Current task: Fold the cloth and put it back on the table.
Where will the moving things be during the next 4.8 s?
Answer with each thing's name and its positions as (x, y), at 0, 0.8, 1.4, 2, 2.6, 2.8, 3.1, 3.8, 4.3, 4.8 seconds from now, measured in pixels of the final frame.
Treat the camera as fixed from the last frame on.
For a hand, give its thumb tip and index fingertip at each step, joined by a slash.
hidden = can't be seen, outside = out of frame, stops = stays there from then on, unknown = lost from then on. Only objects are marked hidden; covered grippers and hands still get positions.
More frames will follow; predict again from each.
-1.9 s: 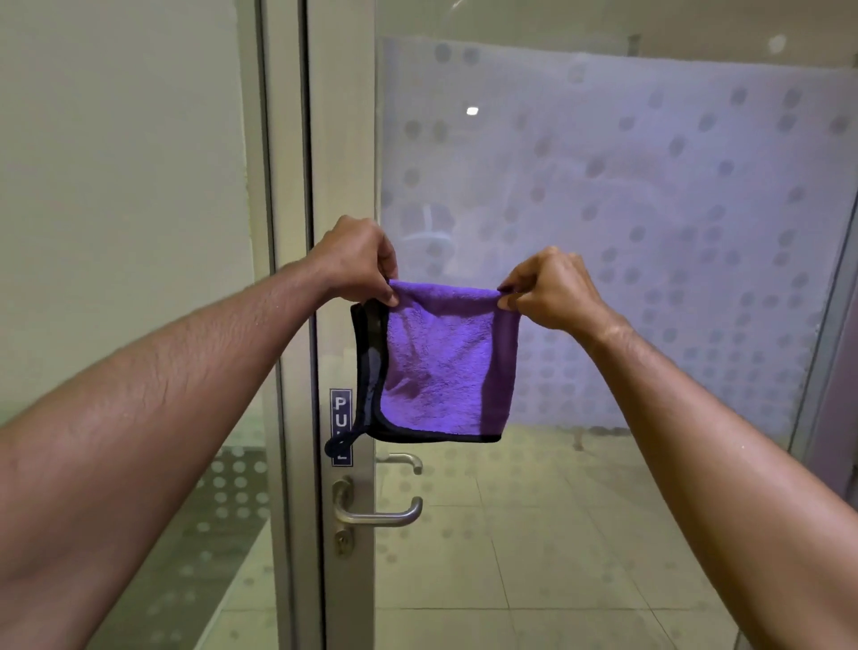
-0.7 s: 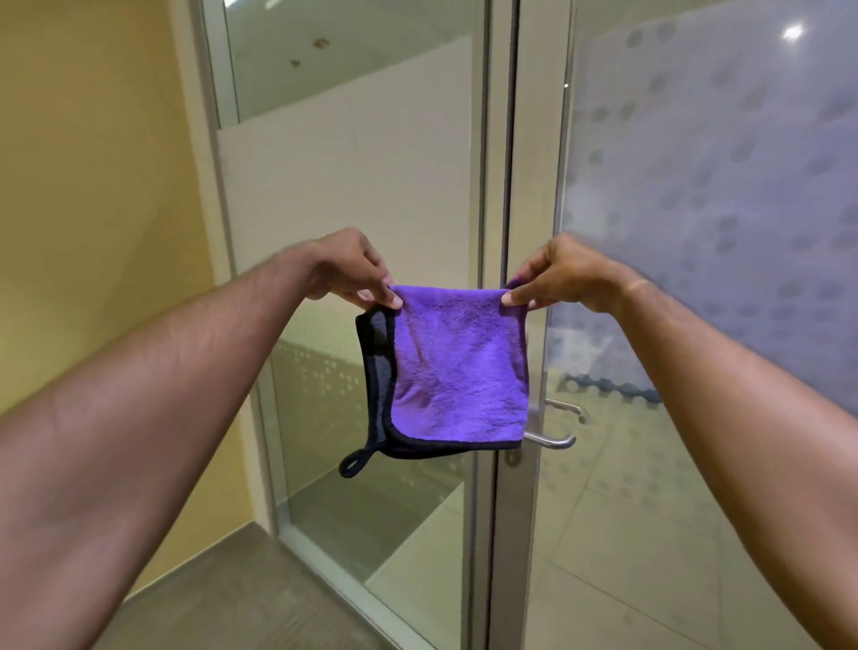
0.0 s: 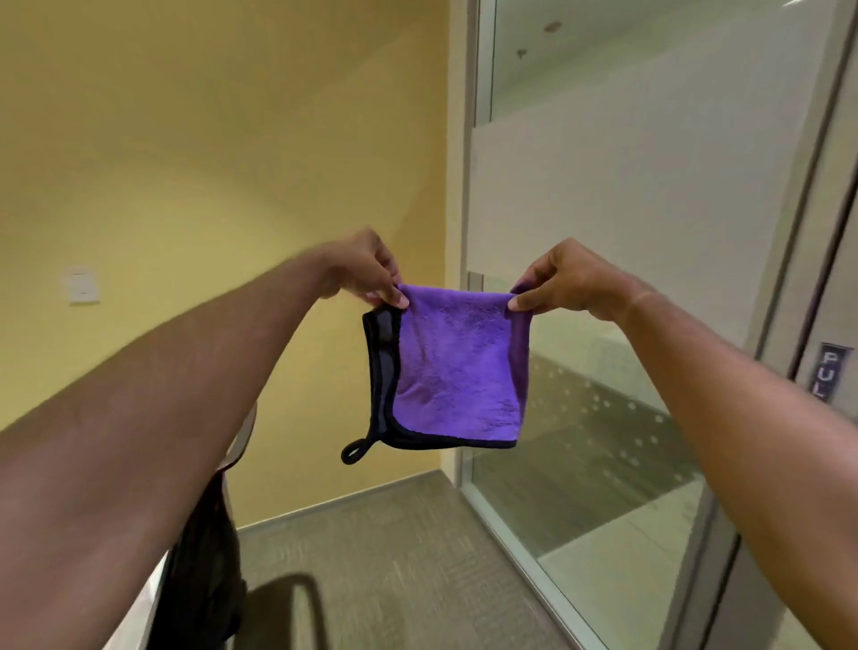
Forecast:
purple cloth with black trim: (450, 367) (113, 416) (39, 383) outside outside outside outside outside outside outside
left hand: (389, 308)/(381, 295) (6, 364)/(14, 349) outside outside outside outside outside outside outside outside
right hand: (507, 312)/(509, 297) (192, 346)/(181, 334) (116, 308)/(88, 301) outside outside outside outside (23, 366)/(29, 349) (23, 356)/(33, 346) (34, 354)/(36, 346)

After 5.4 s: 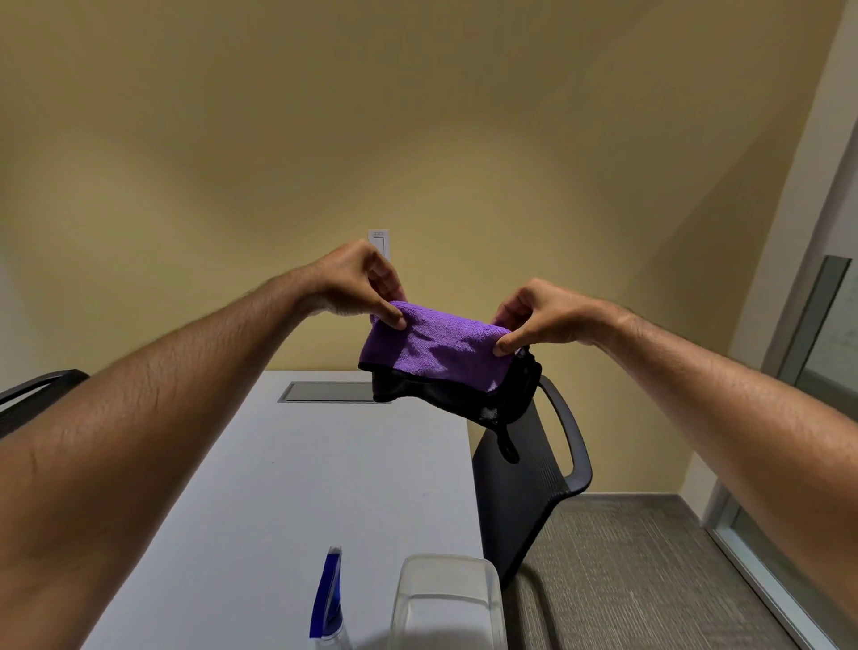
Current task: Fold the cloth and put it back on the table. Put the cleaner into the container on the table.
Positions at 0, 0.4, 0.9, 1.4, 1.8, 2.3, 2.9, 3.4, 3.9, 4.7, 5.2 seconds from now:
purple cloth with black trim: (446, 359) (441, 362) (445, 419) (445, 494) (446, 541) (450, 582) (447, 596) (455, 594) stops
left hand: (401, 325)/(402, 310) (396, 328)/(395, 314) (402, 395)/(393, 383) (421, 478)/(405, 467) (439, 520)/(415, 511) (438, 556)/(411, 544) (427, 585)/(410, 569) (451, 591)/(424, 527) (457, 620)/(431, 533) outside outside
right hand: (500, 352)/(494, 343) (502, 358)/(499, 348) (501, 403)/(501, 395) (492, 488)/(496, 484) (480, 534)/(485, 533) (482, 573)/(486, 571) (477, 580)/(480, 574) (459, 572)/(480, 528) (453, 595)/(488, 538) outside outside

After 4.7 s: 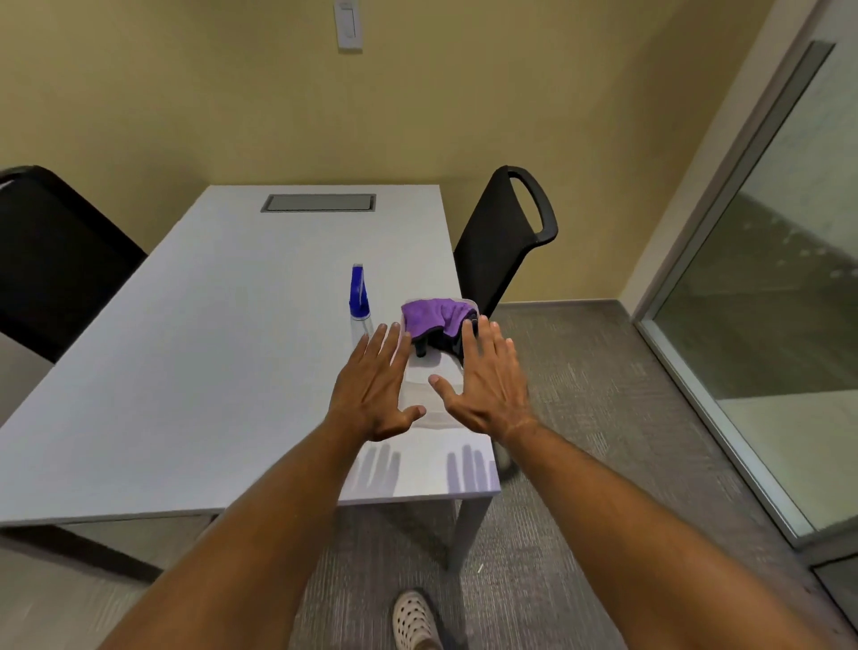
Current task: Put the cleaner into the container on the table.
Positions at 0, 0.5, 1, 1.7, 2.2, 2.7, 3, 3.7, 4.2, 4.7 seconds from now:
clear spray bottle with blue nozzle: (361, 326) (361, 326) (361, 326) (362, 340) (358, 315) (390, 276) (428, 284) (443, 333) stops
left hand: (431, 400)/(408, 330) (378, 411)/(357, 339) (338, 377)/(342, 324) (353, 351)/(362, 334) (351, 326)/(355, 305) (385, 288)/(385, 267) (423, 298)/(416, 280) (441, 349)/(431, 336) (440, 359)/(431, 342) (450, 361)/(429, 329)
right hand: (433, 373)/(471, 319) (383, 380)/(428, 323) (347, 362)/(391, 332) (348, 352)/(376, 346) (352, 332)/(374, 319) (395, 296)/(407, 274) (434, 302)/(439, 279) (453, 355)/(449, 329) (450, 365)/(449, 339) (444, 362)/(453, 322)

